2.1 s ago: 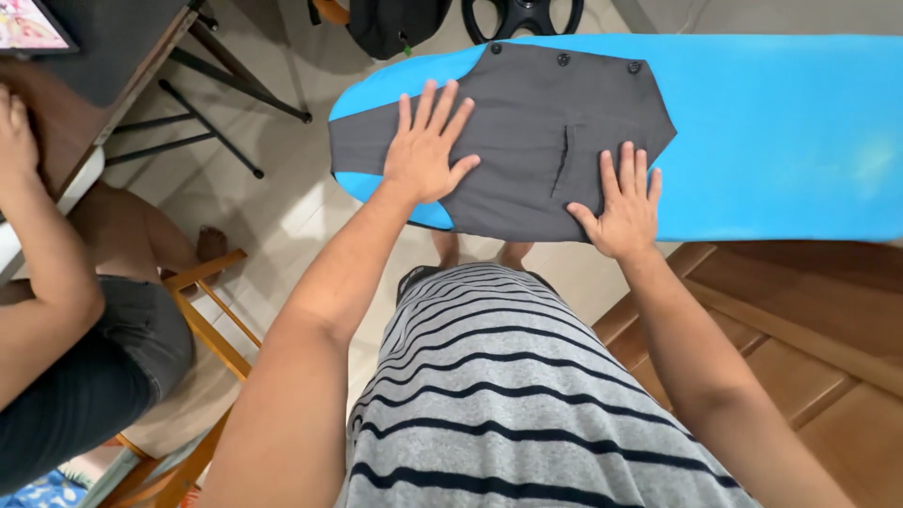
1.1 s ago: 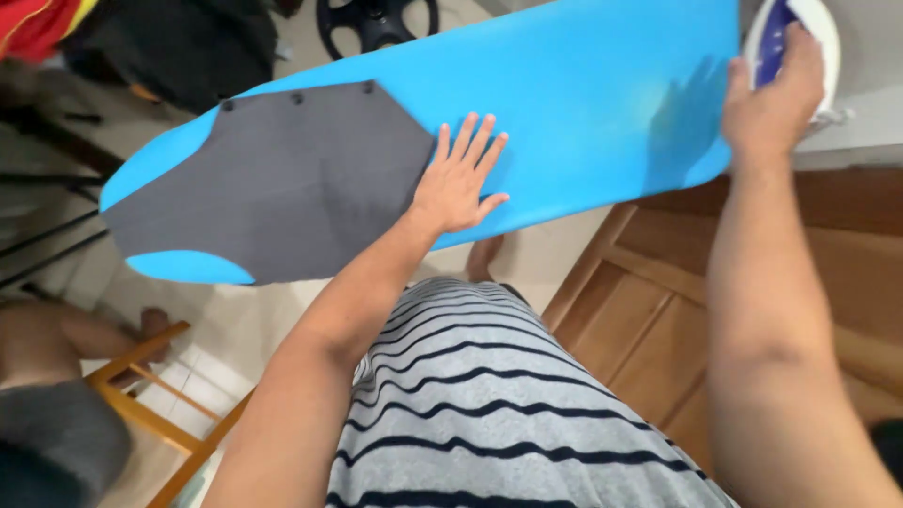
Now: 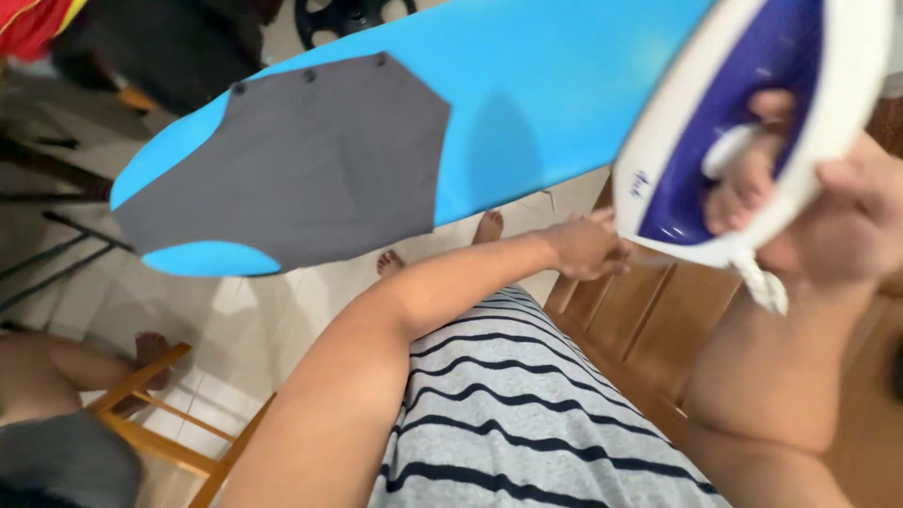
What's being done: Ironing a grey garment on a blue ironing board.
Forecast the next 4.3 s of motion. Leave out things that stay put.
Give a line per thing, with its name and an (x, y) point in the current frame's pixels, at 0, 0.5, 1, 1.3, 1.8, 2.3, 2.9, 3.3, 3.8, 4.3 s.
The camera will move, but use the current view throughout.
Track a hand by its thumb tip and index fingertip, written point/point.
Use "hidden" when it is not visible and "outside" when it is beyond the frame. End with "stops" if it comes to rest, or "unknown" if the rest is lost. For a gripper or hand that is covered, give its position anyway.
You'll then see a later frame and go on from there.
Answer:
white and purple clothes iron: (748, 127) (411, 188) (409, 186) (422, 107) (410, 122) (415, 153) (370, 205) (352, 150) (368, 163) (392, 177)
left hand: (626, 273)/(630, 255) (441, 327)/(439, 332) (448, 324)/(453, 328) (456, 297)/(460, 305) (447, 288)/(453, 297) (453, 299)/(456, 309) (439, 308)/(445, 315) (426, 286)/(437, 295) (439, 288)/(446, 299) (443, 290)/(453, 300)
right hand: (843, 174)/(773, 135) (427, 176)/(411, 172) (426, 165)/(409, 165) (436, 77)/(419, 85) (423, 84)/(406, 96) (428, 127)/(410, 136) (382, 181)/(366, 189) (358, 123)/(345, 135) (374, 139)/(359, 147) (404, 157)/(386, 165)

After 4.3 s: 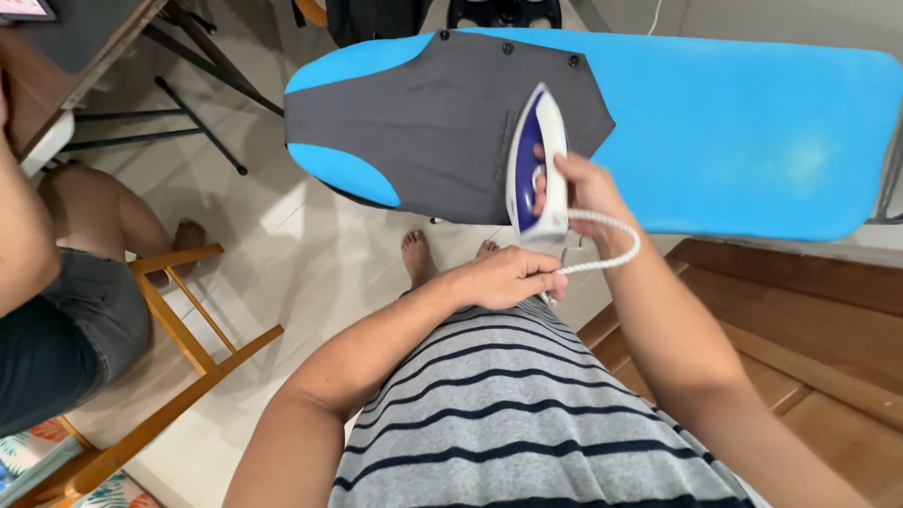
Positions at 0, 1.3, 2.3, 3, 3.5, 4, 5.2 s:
white and purple clothes iron: (536, 167) (540, 194) (479, 192) (460, 81) (457, 88) (447, 166) (454, 136)
left hand: (561, 281)/(557, 295) (556, 310)/(550, 312) (535, 298)/(536, 306) (509, 264)/(516, 276) (510, 263)/(517, 275) (522, 283)/(527, 293) (503, 260)/(512, 270)
right hand: (559, 153)/(535, 154) (572, 178)/(547, 175) (489, 173)/(472, 173) (477, 54)/(458, 60) (474, 56)/(458, 67) (463, 144)/(448, 147) (469, 102)/(454, 108)

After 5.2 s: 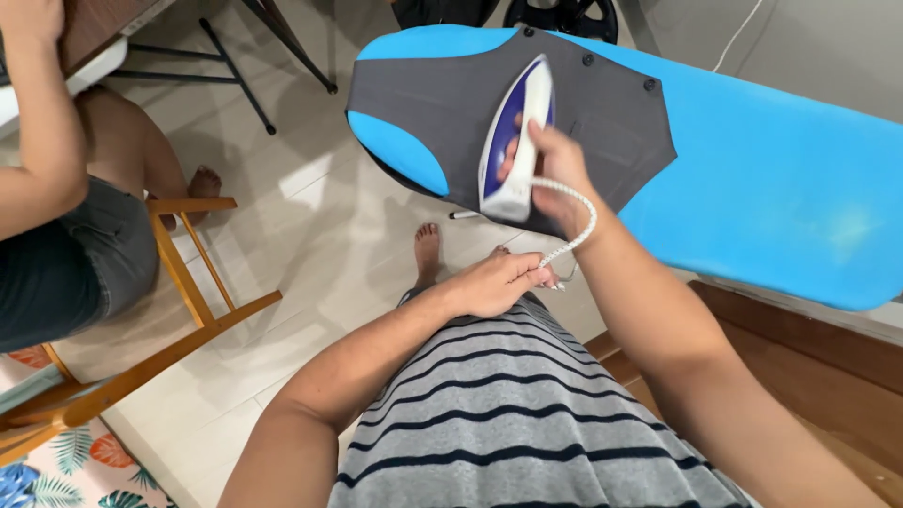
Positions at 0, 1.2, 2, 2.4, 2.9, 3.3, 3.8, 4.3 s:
white and purple clothes iron: (516, 141) (512, 158) (545, 140) (587, 124) (594, 140) (593, 147) (585, 164) (611, 178)
left hand: (546, 273)/(550, 284) (546, 280)/(539, 283) (569, 294)/(567, 301) (581, 288)/(578, 296) (585, 284)/(580, 291) (594, 286)/(579, 291) (588, 290)/(576, 295) (586, 295)/(577, 300)
right hand: (540, 112)/(522, 114) (525, 134)/(509, 139) (559, 128)/(541, 132) (617, 100)/(592, 104) (621, 122)/(595, 125) (622, 130)/(596, 131) (613, 154)/(589, 151) (645, 163)/(620, 159)

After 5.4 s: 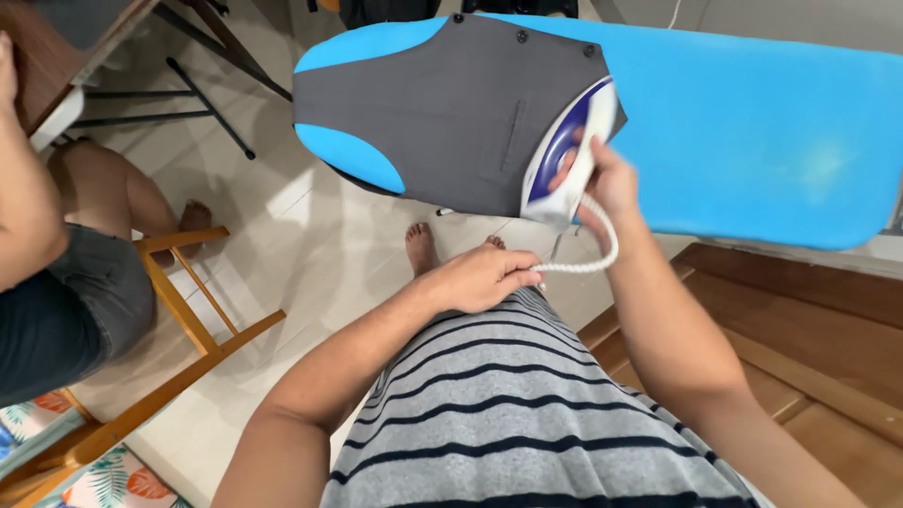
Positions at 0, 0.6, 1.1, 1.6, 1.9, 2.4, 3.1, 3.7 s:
white and purple clothes iron: (569, 152) (485, 184) (461, 128) (433, 137) (417, 121) (378, 147) (304, 135) (346, 132)
left hand: (537, 278)/(539, 280) (513, 282)/(516, 281) (496, 259)/(494, 262) (493, 275)/(496, 276) (476, 259)/(478, 259) (465, 259)/(468, 258) (445, 244)/(457, 238) (462, 251)/(469, 247)
right hand: (597, 138)/(574, 136) (500, 167)/(484, 166) (475, 92)/(459, 100) (446, 124)/(430, 127) (427, 93)/(412, 98) (379, 117)/(367, 127) (288, 113)/(295, 127) (337, 112)/(341, 125)

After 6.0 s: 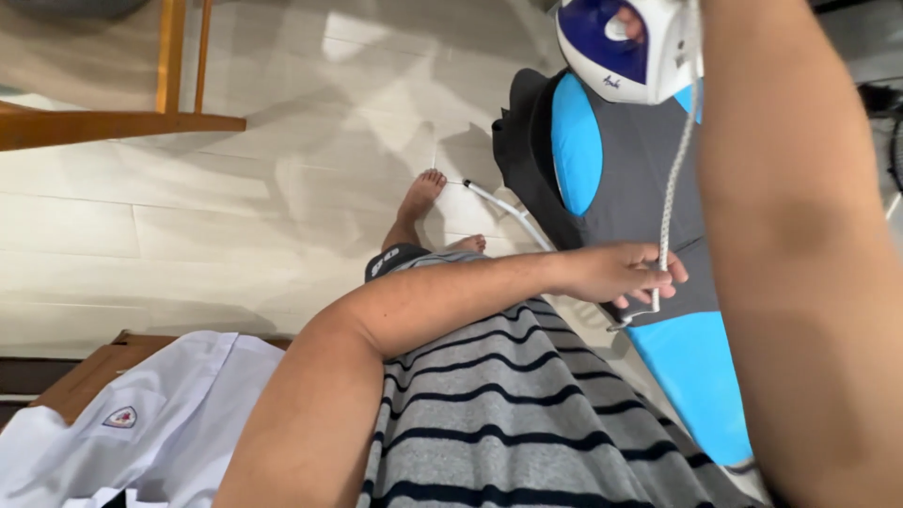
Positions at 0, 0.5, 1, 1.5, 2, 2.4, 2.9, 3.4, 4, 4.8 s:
white and purple clothes iron: hidden (655, 86) (647, 124) (628, 114) (653, 111) (632, 123) (639, 96) (649, 174) (666, 204) (639, 213)
left hand: (668, 285)/(678, 286) (653, 341)/(654, 348) (632, 350)/(632, 356) (620, 359)/(622, 363) (619, 361)/(619, 365) (617, 369)/(613, 371) (617, 363)/(613, 365) (630, 378)/(620, 379) (637, 387)/(626, 389) (648, 395)/(635, 396)

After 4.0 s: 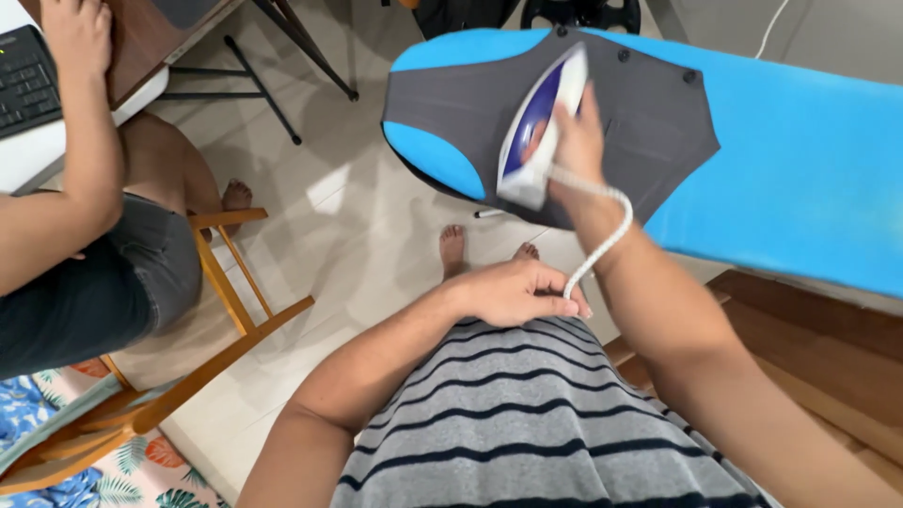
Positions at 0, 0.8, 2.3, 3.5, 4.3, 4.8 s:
white and purple clothes iron: (540, 130) (528, 153) (615, 115) (698, 155) (552, 187) (543, 121)
left hand: (575, 310)/(583, 316) (591, 311)/(598, 316) (629, 319)/(627, 326) (663, 338)/(653, 340) (614, 326)/(614, 331) (584, 320)/(583, 324)
right hand: (557, 102)/(577, 75) (542, 141)/(570, 110) (642, 97)/(659, 68) (739, 138)/(732, 125) (563, 175)/(573, 136) (560, 106)/(584, 79)

